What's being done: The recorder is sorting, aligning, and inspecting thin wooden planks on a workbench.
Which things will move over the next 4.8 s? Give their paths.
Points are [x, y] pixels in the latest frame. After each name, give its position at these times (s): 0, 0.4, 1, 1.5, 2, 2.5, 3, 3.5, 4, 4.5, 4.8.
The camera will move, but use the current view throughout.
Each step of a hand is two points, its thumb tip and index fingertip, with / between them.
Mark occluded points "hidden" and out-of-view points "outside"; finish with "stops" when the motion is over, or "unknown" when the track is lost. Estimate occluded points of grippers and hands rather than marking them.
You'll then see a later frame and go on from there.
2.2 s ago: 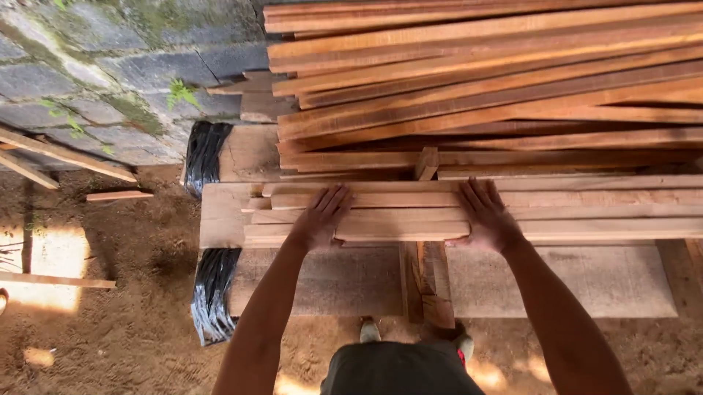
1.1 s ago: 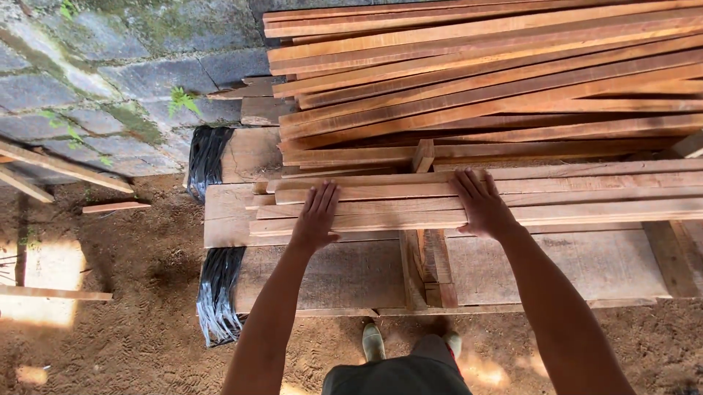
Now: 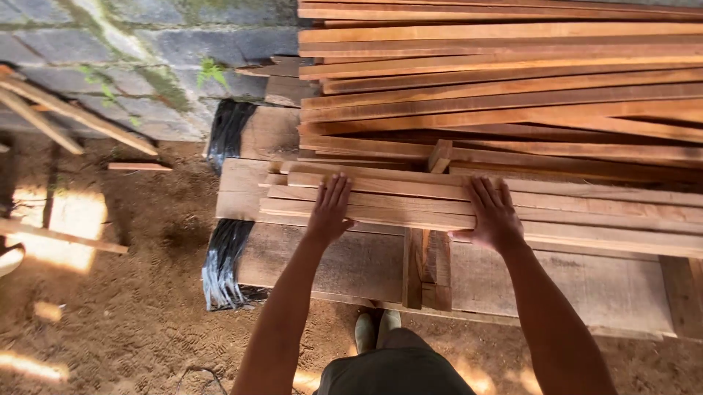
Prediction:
pale thin wooden plank: [527, 232] [527, 232] [527, 232] [527, 232] [447, 220] [440, 223] [425, 223] [412, 225] [406, 227] [393, 239] [397, 200]
left hand: [352, 225]/[350, 179] [352, 226]/[348, 182] [300, 215]/[288, 189] [284, 233]/[272, 202] [281, 236]/[269, 202] [287, 227]/[270, 203] [276, 225]/[258, 198] [282, 228]/[266, 197] [285, 225]/[262, 196] [269, 208]/[260, 195] [271, 205]/[268, 195]
right hand: [454, 238]/[464, 184] [453, 236]/[466, 186] [460, 232]/[466, 209] [461, 227]/[463, 205] [459, 225]/[466, 214] [451, 227]/[458, 218] [450, 227]/[454, 210] stops

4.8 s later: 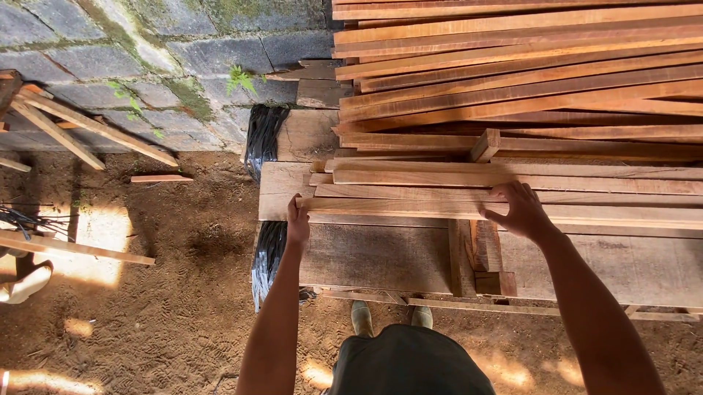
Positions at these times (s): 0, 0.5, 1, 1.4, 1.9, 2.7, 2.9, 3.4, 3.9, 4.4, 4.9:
pale thin wooden plank: [500, 196] [500, 196] [500, 196] [515, 186] [514, 185] [508, 186] [503, 185] [498, 181] stops
left hand: [304, 204]/[299, 194] [319, 183]/[315, 194] [331, 180]/[316, 193] [312, 173]/[311, 194] [315, 186]/[315, 190] [315, 188]/[315, 185] [318, 187]/[317, 185] [299, 187]/[306, 188] [292, 188]/[304, 184] stops
right hand: [484, 216]/[491, 195] [476, 200]/[491, 191] [476, 198]/[491, 188] [476, 204]/[487, 181] [483, 201]/[483, 182] [473, 202]/[479, 180] [474, 201]/[479, 181] [457, 198]/[463, 176] [457, 199]/[463, 178] [454, 200]/[456, 179] [456, 198]/[454, 180]

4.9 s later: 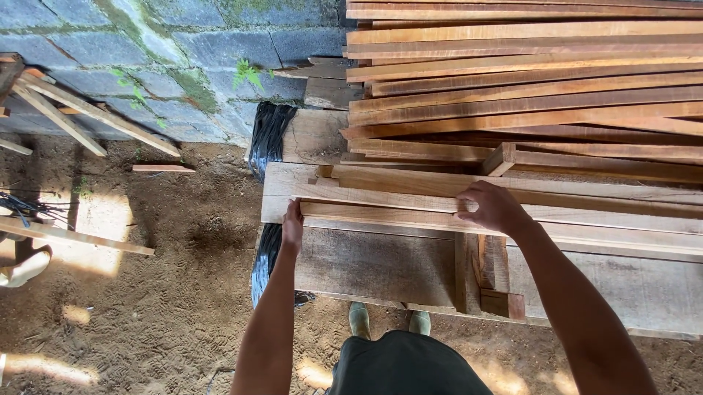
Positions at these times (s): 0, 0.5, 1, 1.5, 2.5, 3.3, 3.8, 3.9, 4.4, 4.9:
reddish thin wooden plank: [527, 199] [527, 199] [527, 199] [527, 199] [511, 191] [514, 192] [516, 198] [518, 198] [507, 199] [499, 194]
left hand: [289, 199]/[299, 191] [292, 201]/[299, 193] [291, 197]/[298, 188] [303, 197]/[302, 188] [312, 184]/[310, 184] [316, 184]/[312, 187] [309, 182]/[309, 188] [307, 184]/[306, 193] [299, 176]/[310, 179] [297, 177]/[306, 179]
right hand: [461, 219]/[460, 200] [464, 216]/[463, 200] [465, 219]/[466, 202] [462, 216]/[464, 206] [463, 204]/[461, 188] [459, 196]/[466, 188] [451, 198]/[457, 189] [448, 199]/[453, 188] [441, 201]/[448, 189] [424, 196]/[433, 187]

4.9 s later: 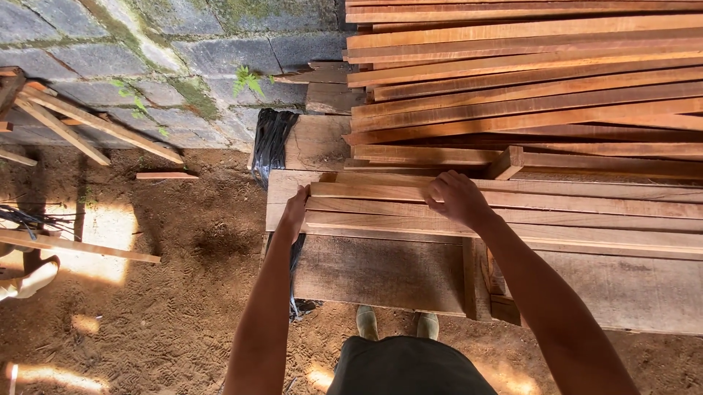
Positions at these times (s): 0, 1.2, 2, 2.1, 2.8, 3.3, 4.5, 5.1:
reddish thin wooden plank: [505, 200] [524, 207] stops
tan thin wooden plank: [522, 188] [522, 188] [513, 183] [516, 185] [519, 190] [506, 187] [535, 192] [535, 192]
left hand: [298, 185]/[308, 187] [317, 181]/[323, 180] [328, 172]/[330, 179] [325, 171]/[328, 178] [302, 163]/[321, 170] [303, 174]/[315, 171] [361, 188]/[352, 161] [369, 196]/[365, 167]
right hand: [428, 201]/[436, 191] [438, 192]/[440, 180] [436, 178]/[446, 180] [437, 181]/[445, 179] [450, 184]/[449, 179] [448, 184]/[451, 179] [454, 209]/[463, 175] [458, 237]/[457, 180]

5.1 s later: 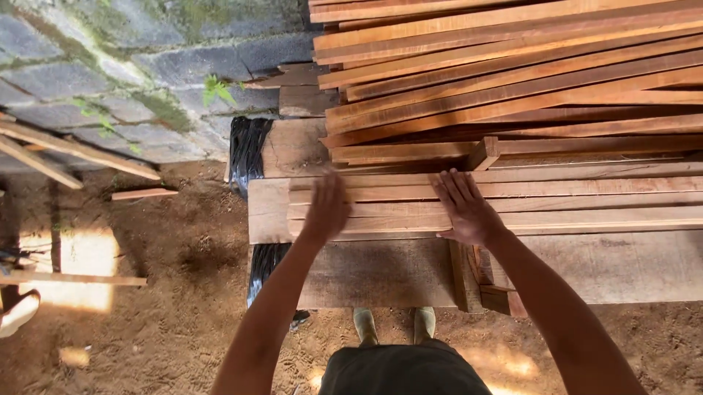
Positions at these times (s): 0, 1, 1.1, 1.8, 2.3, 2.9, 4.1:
left hand: [348, 204]/[341, 175] [376, 249]/[374, 192] [396, 253]/[387, 194] [488, 247]/[505, 193] [527, 247]/[529, 186] [522, 241]/[534, 185] [583, 241]/[602, 183]
right hand: [441, 237]/[434, 181] [440, 243]/[433, 188] [442, 248]/[433, 192] [606, 243]/[609, 192] [605, 239]/[618, 189] [602, 233]/[626, 183] outside

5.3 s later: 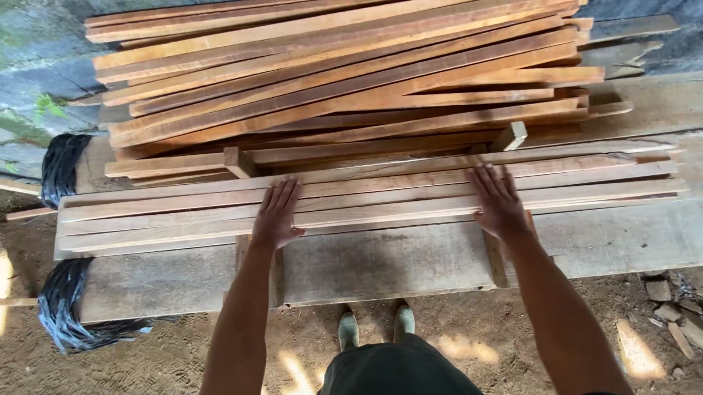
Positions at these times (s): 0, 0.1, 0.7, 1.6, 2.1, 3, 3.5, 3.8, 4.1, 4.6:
pale thin wooden plank: [379, 214] [379, 214] [379, 214] [385, 217] [384, 227] [384, 236] stops
left hand: [304, 232]/[301, 182] [294, 233]/[293, 184] [291, 231]/[293, 183] [294, 211]/[314, 191] [292, 243]/[304, 229] [297, 269]/[300, 263] [307, 279]/[308, 254] [341, 270]/[338, 259] [383, 266]/[379, 255] [293, 279]/[292, 259]
right hand: [477, 211]/[468, 168] [480, 210]/[467, 167] [478, 212]/[467, 169] [479, 198]/[466, 176] [478, 224]/[475, 212] [484, 258]/[479, 238] [489, 268]/[483, 246] [446, 270]/[446, 260] [397, 270]/[399, 264] [488, 261]/[484, 243]

